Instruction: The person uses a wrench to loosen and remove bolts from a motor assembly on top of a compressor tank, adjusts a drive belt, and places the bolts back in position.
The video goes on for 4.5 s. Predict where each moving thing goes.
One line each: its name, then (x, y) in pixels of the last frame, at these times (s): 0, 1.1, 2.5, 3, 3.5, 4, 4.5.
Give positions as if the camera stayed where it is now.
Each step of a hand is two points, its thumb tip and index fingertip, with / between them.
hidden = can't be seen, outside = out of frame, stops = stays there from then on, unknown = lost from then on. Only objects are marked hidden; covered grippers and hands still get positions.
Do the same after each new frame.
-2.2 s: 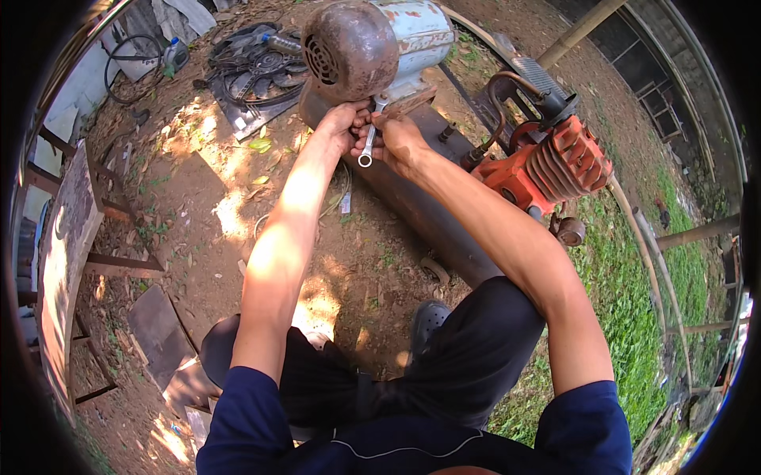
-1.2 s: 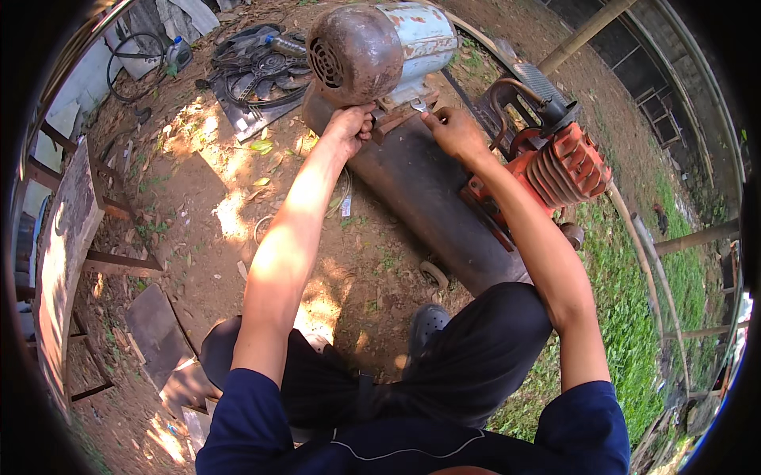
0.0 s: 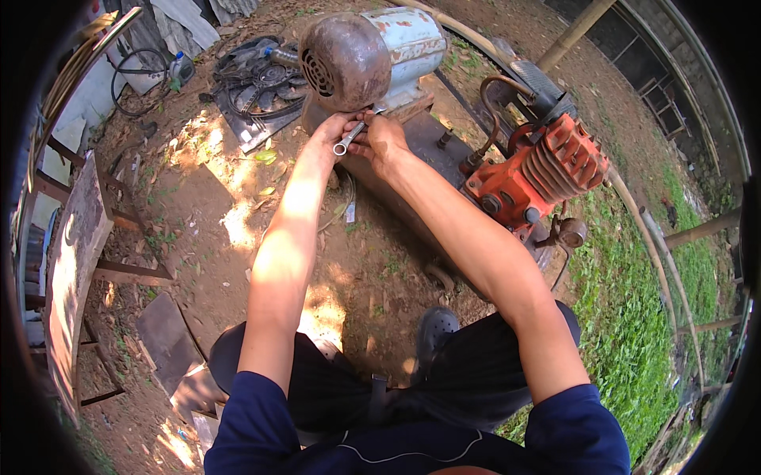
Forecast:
silver combination wrench: (356, 131) (397, 137) (379, 139) (407, 110) (412, 100) (417, 109) (373, 138)
right hand: (368, 116)/(357, 120) (393, 131)/(388, 140) (375, 128)/(368, 133) (423, 119)/(417, 116) (430, 107)/(425, 98) (421, 122)/(426, 123) (368, 130)/(357, 137)

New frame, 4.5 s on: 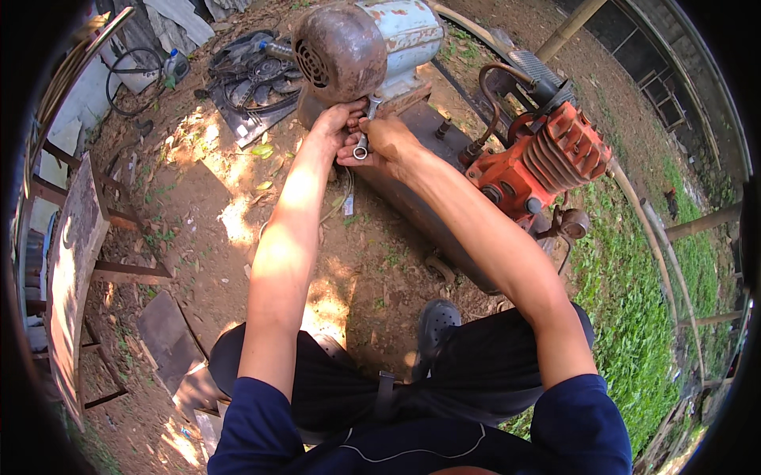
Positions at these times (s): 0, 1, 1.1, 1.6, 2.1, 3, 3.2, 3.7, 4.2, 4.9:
silver combination wrench: (366, 128) (405, 94) (397, 105) (388, 130) (383, 129) (404, 89) (410, 86) (410, 81) (399, 116) (382, 126)
right hand: (361, 121)/(350, 128) (423, 104)/(423, 103) (409, 117)/(414, 117) (383, 134)/(382, 140) (376, 126)/(372, 130) (416, 89)/(424, 82) (416, 86)/(428, 79) (418, 76)/(428, 76) (404, 121)/(408, 136) (383, 133)/(375, 136)

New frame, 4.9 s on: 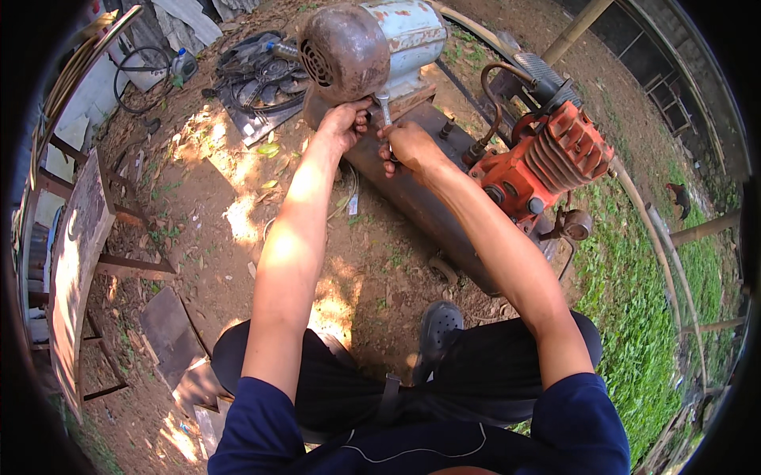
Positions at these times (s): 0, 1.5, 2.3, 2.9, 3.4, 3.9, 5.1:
silver combination wrench: (388, 126) (392, 124) (414, 96) (418, 80) (409, 85) (407, 75) (408, 111)
right hand: (388, 133)/(381, 136) (393, 125)/(390, 141) (419, 97)/(432, 94) (421, 79)/(438, 71) (419, 80)/(433, 76) (432, 62)/(428, 58) (404, 113)/(419, 119)

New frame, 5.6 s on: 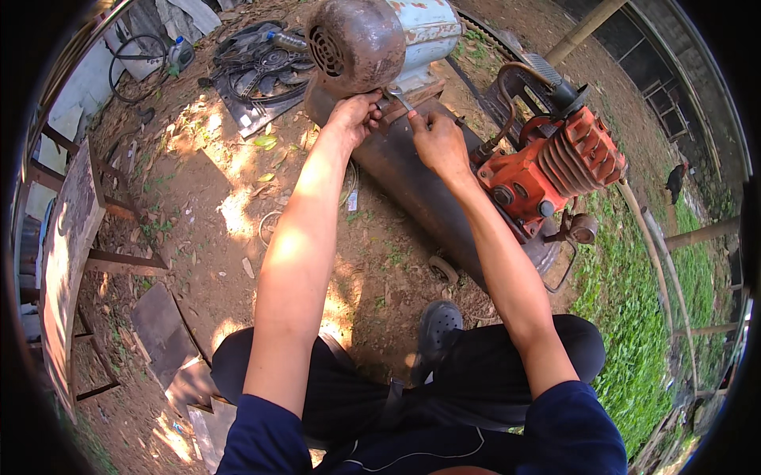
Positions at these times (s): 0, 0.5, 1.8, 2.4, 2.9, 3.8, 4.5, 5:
silver combination wrench: (410, 109) (409, 106) (422, 81) (428, 92) (418, 72) (463, 53) (414, 117) (406, 116)
right hand: (414, 113)/(424, 128) (416, 112)/(424, 123) (444, 83)/(446, 76) (435, 96)/(452, 99) (429, 67)/(444, 55) (468, 44)/(472, 40) (437, 135)/(432, 127) (406, 126)/(407, 120)

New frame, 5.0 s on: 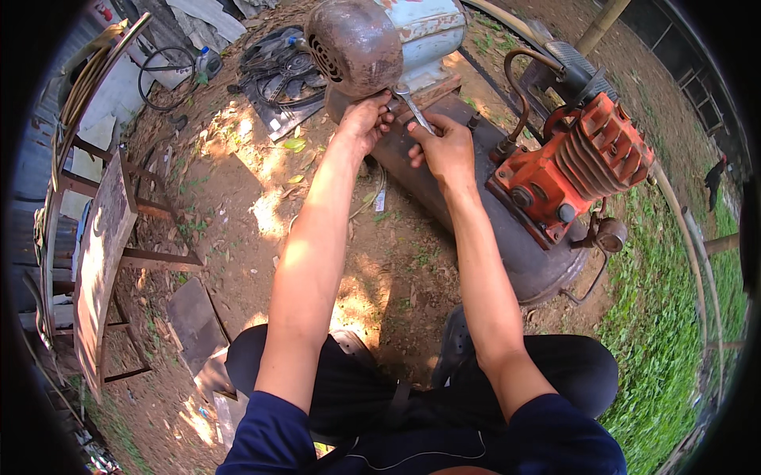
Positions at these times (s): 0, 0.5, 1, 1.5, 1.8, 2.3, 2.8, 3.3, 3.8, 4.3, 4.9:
silver combination wrench: (419, 115) (438, 88) (440, 75) (433, 73) (425, 73) (429, 71) (455, 44) (436, 116) (388, 132) (398, 135) (399, 137)
left hand: (390, 92)/(389, 97) (393, 92)/(393, 98) (397, 91)/(398, 97) (396, 89)/(398, 94) (396, 90)/(397, 95) (398, 94)/(402, 96) (398, 91)/(400, 95) (391, 90)/(397, 97) (363, 106)/(380, 109) (376, 98)/(380, 96) (393, 93)/(388, 98)
right hand: (418, 126)/(421, 119) (459, 92)/(465, 87) (464, 66)/(467, 61) (435, 83)/(451, 66) (426, 70)/(446, 56) (435, 68)/(458, 53) (453, 44)/(476, 34) (444, 129)/(459, 131) (405, 144)/(406, 133) (403, 88)/(413, 93) (400, 85)/(412, 90)

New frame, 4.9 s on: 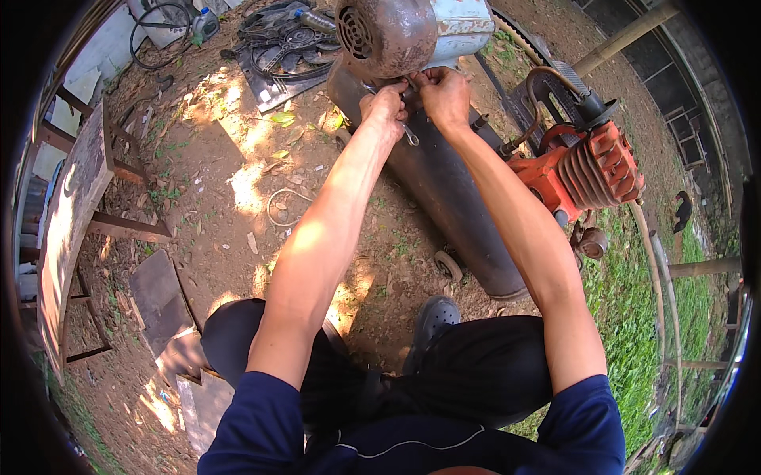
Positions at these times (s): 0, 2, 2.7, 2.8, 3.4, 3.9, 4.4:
silver combination wrench: (402, 125) (404, 122) (418, 111) (421, 112) (432, 105) stops
left hand: (405, 81)/(399, 85) (403, 80)/(404, 92) (385, 79)/(389, 81) (383, 82)/(386, 82) (404, 85)/(402, 84) stops
right hand: (414, 75)/(424, 82) (400, 108)/(397, 122) (423, 121)/(415, 121) (421, 117)/(415, 118) (434, 110)/(437, 119) (428, 114)/(438, 119) (428, 109)/(437, 102)

